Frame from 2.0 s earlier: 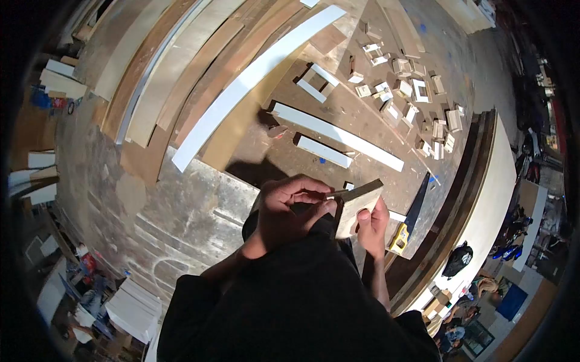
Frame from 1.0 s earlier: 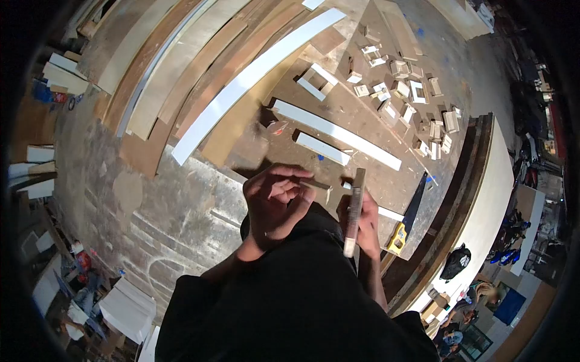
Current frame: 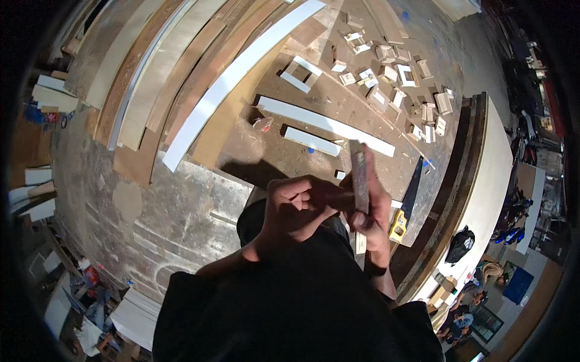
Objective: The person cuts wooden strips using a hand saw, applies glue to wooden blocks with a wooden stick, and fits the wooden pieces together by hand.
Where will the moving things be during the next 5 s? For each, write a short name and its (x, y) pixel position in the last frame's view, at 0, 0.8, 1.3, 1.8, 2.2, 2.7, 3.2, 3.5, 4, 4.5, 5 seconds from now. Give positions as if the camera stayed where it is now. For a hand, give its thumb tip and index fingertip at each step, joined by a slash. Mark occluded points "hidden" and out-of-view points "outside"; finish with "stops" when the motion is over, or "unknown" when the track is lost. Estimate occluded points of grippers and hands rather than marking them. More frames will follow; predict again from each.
rectangular wooden sanding block: (360, 188) (341, 214) (351, 207) (367, 191) (367, 197) (350, 195) (356, 198) (371, 197) (356, 191) (347, 196) (348, 191)
small flat plywood piece: (339, 198) (321, 188) (336, 198) (347, 194) (345, 186) (333, 176) (334, 182) (331, 173) (318, 170) (324, 186) (328, 189)
left hand: (333, 202)/(335, 189) (314, 191)/(312, 176) (331, 204)/(328, 194) (340, 196)/(346, 190) (337, 188)/(337, 176) (328, 173)/(325, 166) (326, 184)/(333, 177) (321, 173)/(320, 162) (308, 165)/(318, 153) (330, 196)/(326, 173) (335, 197)/(329, 181)
right hand: (351, 222)/(353, 158) (330, 239)/(346, 187) (342, 236)/(355, 171) (351, 229)/(369, 162) (355, 227)/(372, 165) (341, 224)/(353, 167) (347, 232)/(362, 163) (359, 227)/(374, 166) (342, 227)/(369, 157) (328, 231)/(361, 158) (336, 233)/(352, 172)

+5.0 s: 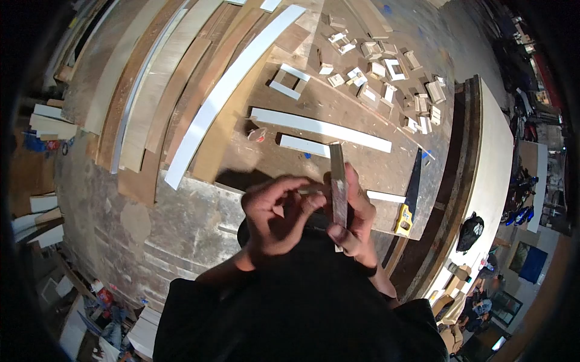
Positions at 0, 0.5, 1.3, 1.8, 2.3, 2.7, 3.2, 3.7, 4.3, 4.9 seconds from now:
rectangular wooden sanding block: (338, 192) (340, 193) (348, 185) (337, 168) (330, 181) (349, 192) (336, 206) (350, 196) (375, 203) (337, 201)
small flat plywood piece: (314, 192) (322, 164) (307, 147) (315, 173) (307, 158) (302, 185) (307, 192) (329, 203) (320, 182) (315, 181)
left hand: (322, 198)/(315, 184) (318, 164)/(324, 161) (307, 149)/(307, 144) (318, 172)/(317, 167) (310, 158)/(312, 158) (292, 192)/(290, 185) (306, 198)/(311, 187) (331, 208)/(331, 200) (327, 184)/(318, 173) (324, 187)/(315, 176)
right hand: (329, 234)/(340, 173) (331, 216)/(348, 164) (341, 206)/(355, 158) (326, 204)/(348, 139) (323, 207)/(341, 151) (340, 217)/(361, 160) (328, 247)/(356, 179) (339, 233)/(358, 172) (363, 229)/(379, 179) (326, 232)/(339, 170)

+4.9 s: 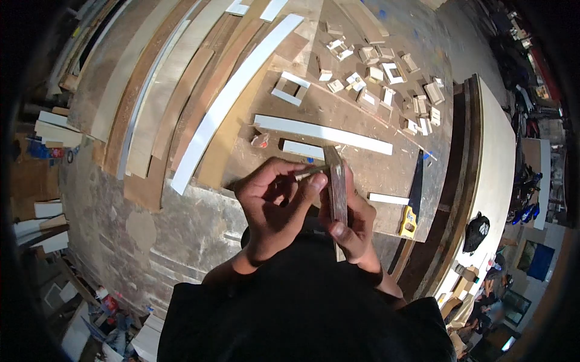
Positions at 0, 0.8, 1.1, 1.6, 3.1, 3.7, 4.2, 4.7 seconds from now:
rectangular wooden sanding block: (336, 195) (351, 204) (348, 193) (339, 189) (369, 165) stops
small flat plywood piece: (312, 172) (326, 192) (318, 198) (316, 192) (320, 174) (347, 190) stops
small white-faced wooden block: hidden hidden hidden hidden (346, 178) (368, 183) (364, 183) (368, 185)
left hand: (320, 177)/(311, 167) (321, 198)/(318, 189) (318, 202)/(313, 189) (315, 199)/(314, 187) (319, 186)/(317, 164) (346, 200)/(347, 179) (348, 205)/(349, 180) (351, 201)/(351, 177)
right hand: (325, 223)/(336, 164) (350, 236)/(352, 180) (342, 219)/(348, 172) (333, 217)/(346, 161) (345, 182)/(344, 172) (360, 206)/(364, 176) (368, 201)/(365, 174) (357, 208)/(362, 179)

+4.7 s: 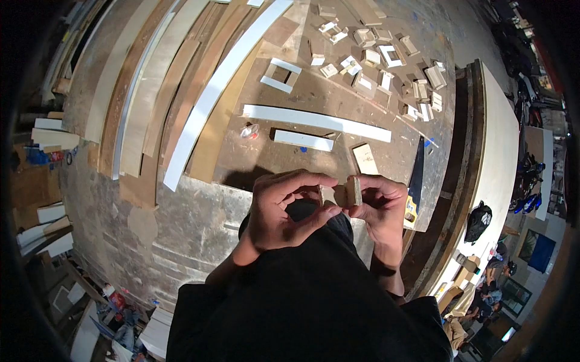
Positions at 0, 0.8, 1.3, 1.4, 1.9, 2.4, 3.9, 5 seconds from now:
small flat plywood piece: (333, 195) (328, 184) (329, 190) (331, 192) (332, 195) (332, 187) (321, 186) (329, 194)
small white-faced wooden block: (353, 192) (348, 179) (352, 186) (355, 187) (358, 192) (354, 184) (343, 188) (350, 189)
left hand: (334, 208)/(334, 181) (329, 192)/(328, 173) (332, 205)/(329, 174) (334, 206)/(331, 177) (336, 209)/(334, 179) (335, 200)/(333, 173) (324, 193)/(324, 181) (335, 210)/(330, 188)
right hand: (344, 213)/(350, 181) (345, 188)/(345, 178) (342, 204)/(350, 178) (342, 205)/(348, 179) (342, 217)/(350, 178) (337, 202)/(350, 170) (342, 193)/(346, 181) (353, 196)/(351, 182)

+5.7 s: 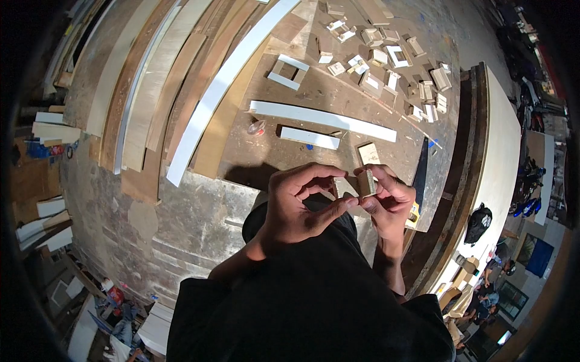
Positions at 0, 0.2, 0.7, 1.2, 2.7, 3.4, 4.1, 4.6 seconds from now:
small flat plywood piece: (345, 187) (346, 186) (343, 180) (338, 167) (337, 168) (333, 178) (331, 203) (320, 194)
small white-faced wooden block: (366, 183) (366, 182) (363, 173) (358, 160) (358, 163) (355, 173) (353, 200) (337, 194)
left hand: (352, 204)/(346, 176) (353, 199)/(346, 174) (352, 193)/(344, 170) (340, 182)/(337, 157) (340, 183)/(339, 157) (338, 195)/(335, 168) (334, 220)/(332, 192) (324, 207)/(322, 186)
right hand: (358, 201)/(368, 169) (356, 200)/(366, 169) (359, 190)/(365, 162) (355, 181)/(359, 155) (350, 187)/(351, 155) (345, 200)/(348, 170) (345, 223)/(342, 193) (332, 211)/(331, 191)

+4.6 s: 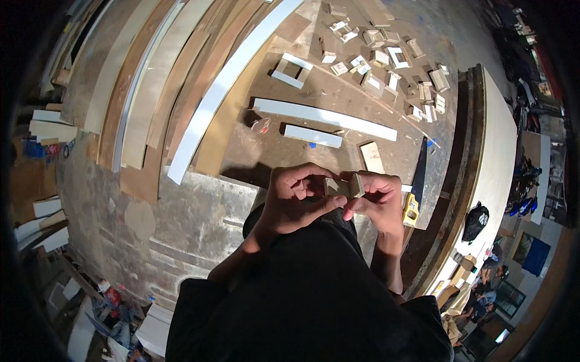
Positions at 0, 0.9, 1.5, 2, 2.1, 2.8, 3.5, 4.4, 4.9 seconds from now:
small flat plywood piece: (336, 187) (268, 173) (273, 166) (268, 166) (264, 168) (255, 161) (271, 150) (274, 151) (287, 143)
small white-faced wooden block: (355, 186) (331, 161) (325, 157) (317, 161) (313, 161) (309, 160) stops
wooden glue stick: (263, 125) (263, 125) (263, 125) (263, 125) (263, 125) (263, 118) (279, 125) (288, 111) (363, 154)
left hand: (341, 199)/(337, 180) (272, 181)/(267, 163) (281, 168)/(277, 158) (262, 167)/(273, 158) (254, 168)/(265, 158) (253, 165)/(254, 155) (277, 154)/(274, 142) (281, 155)/(278, 143) (280, 154)/(280, 128)
right hand: (347, 204)/(346, 185) (327, 169)/(331, 158) (332, 157)/(324, 158) (311, 165)/(316, 156) (309, 167)/(315, 156) (267, 119)/(266, 115) (280, 126)/(280, 119) (291, 111)/(294, 102) (386, 147)/(386, 139)

